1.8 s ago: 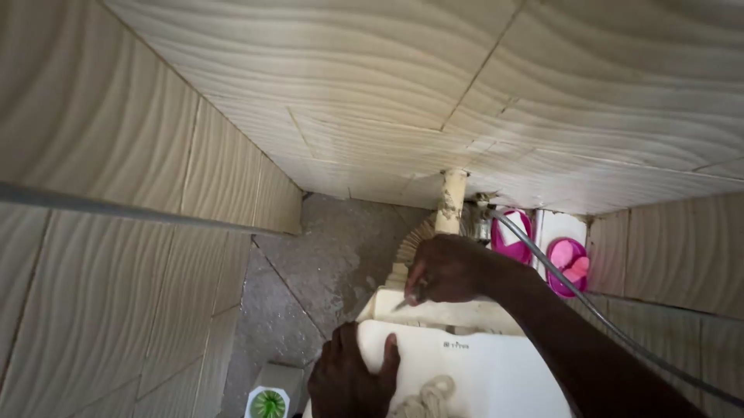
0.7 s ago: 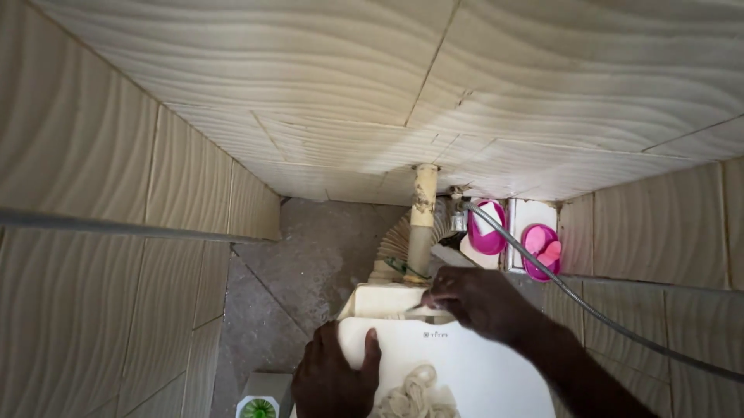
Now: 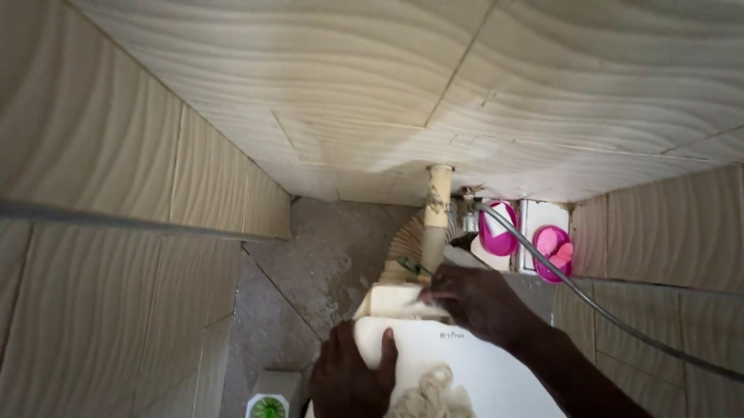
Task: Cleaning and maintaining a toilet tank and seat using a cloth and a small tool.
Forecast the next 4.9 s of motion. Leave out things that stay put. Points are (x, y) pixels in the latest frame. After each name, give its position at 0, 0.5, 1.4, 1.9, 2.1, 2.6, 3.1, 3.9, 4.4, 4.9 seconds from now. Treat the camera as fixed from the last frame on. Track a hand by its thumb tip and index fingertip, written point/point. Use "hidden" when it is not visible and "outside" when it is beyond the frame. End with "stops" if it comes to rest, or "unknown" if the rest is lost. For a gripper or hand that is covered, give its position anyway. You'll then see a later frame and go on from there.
small thin metal scraping tool: (418, 301) (413, 301) (454, 299) (452, 293) (458, 290) (458, 292) (461, 301) (455, 301) (453, 295) (424, 297)
right hand: (436, 304)/(424, 300) (431, 306)/(423, 300) (479, 300)/(462, 297) (476, 297)/(463, 293) (481, 296)/(468, 297) (478, 291)/(463, 292) (479, 302)/(468, 300) (471, 298)/(463, 301) (462, 290)/(455, 294) (437, 291)/(425, 292)

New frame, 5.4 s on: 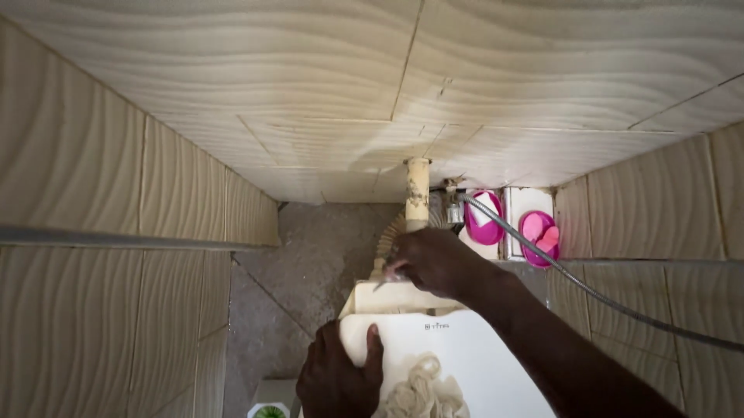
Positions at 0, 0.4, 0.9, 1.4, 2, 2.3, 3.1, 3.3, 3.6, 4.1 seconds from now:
small thin metal scraping tool: (384, 282) (456, 280) (457, 278) (465, 274) (493, 282) (493, 283) (486, 278) (479, 286) stops
left hand: (375, 328)/(344, 319) (374, 329)/(340, 317) (371, 329)/(341, 321) (367, 328)/(334, 321) (367, 326)/(333, 318) (366, 327)/(335, 316) (365, 328)/(333, 318) (363, 329)/(330, 318) (362, 328)/(330, 319) (364, 326)/(327, 313)
right hand: (400, 276)/(392, 278) (471, 270)/(461, 273) (472, 267)/(467, 269) (477, 272)/(470, 274) (509, 296)/(494, 286) (503, 298)/(490, 287) (491, 282)/(484, 274) (487, 294)/(477, 286) stops

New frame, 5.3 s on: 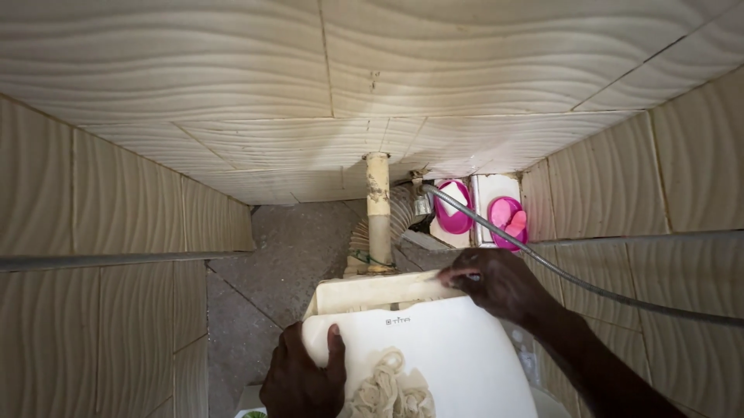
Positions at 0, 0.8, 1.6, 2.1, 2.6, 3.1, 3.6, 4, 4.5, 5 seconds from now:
small thin metal scraping tool: (438, 278) (429, 277) (427, 281) (434, 270) (449, 275) (463, 278) (462, 281) (459, 269) stops
right hand: (448, 276)/(440, 274) (442, 279)/(434, 276) (440, 287)/(426, 281) (443, 282)/(433, 277) (459, 274)/(451, 270) (474, 287)/(463, 282) (474, 287)/(465, 279) (472, 277)/(464, 271) (485, 307)/(476, 299) (463, 280)/(462, 274)

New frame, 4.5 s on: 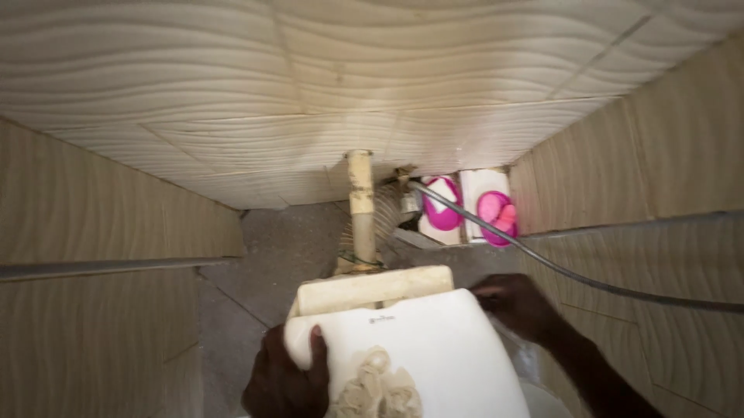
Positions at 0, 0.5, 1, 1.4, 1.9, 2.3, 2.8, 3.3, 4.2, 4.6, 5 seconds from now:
small thin metal scraping tool: (448, 269) (447, 271) (435, 272) (433, 271) (442, 264) (456, 271) (453, 268) (452, 273) (419, 278) (436, 277) (436, 279)
right hand: (476, 305)/(467, 297) (451, 279)/(451, 273) (444, 282)/(446, 279) (440, 286)/(437, 279) (464, 288)/(451, 273) (478, 285)/(459, 269) (480, 271)/(462, 261) (483, 276)/(453, 265) (445, 273)/(419, 272) (466, 271)/(437, 272) (461, 270)/(433, 273)

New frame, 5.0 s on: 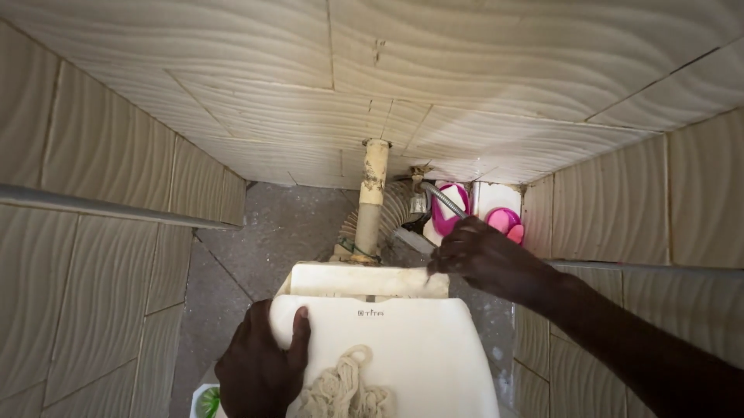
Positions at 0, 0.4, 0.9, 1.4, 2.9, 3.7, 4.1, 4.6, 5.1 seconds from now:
small thin metal scraping tool: (428, 278) (419, 277) (386, 273) (407, 270) (436, 274) (439, 277) (443, 272) (437, 278) (436, 279)
right hand: (454, 273)/(426, 271) (450, 275)/(419, 269) (420, 265)/(392, 260) (433, 270)/(403, 260) (466, 267)/(438, 267) (459, 275)/(442, 269) (452, 261)/(443, 263) (459, 284)/(447, 276) (462, 288)/(449, 278)

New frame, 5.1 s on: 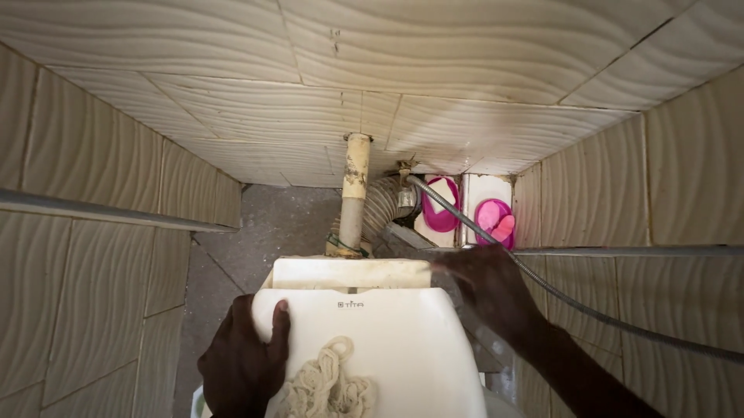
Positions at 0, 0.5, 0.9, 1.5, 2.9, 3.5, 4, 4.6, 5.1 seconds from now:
small thin metal scraping tool: (427, 269) (428, 274) (406, 258) (407, 258) (372, 257) (392, 262) (360, 261) (373, 271) (387, 272)
right hand: (452, 278)/(439, 268) (452, 278)/(433, 264) (442, 270)/(415, 253) (444, 263)/(419, 254) (412, 251)/(378, 247) (414, 253)/(389, 254) (394, 248)/(361, 249) (404, 263)/(373, 265) (415, 262)/(385, 263)

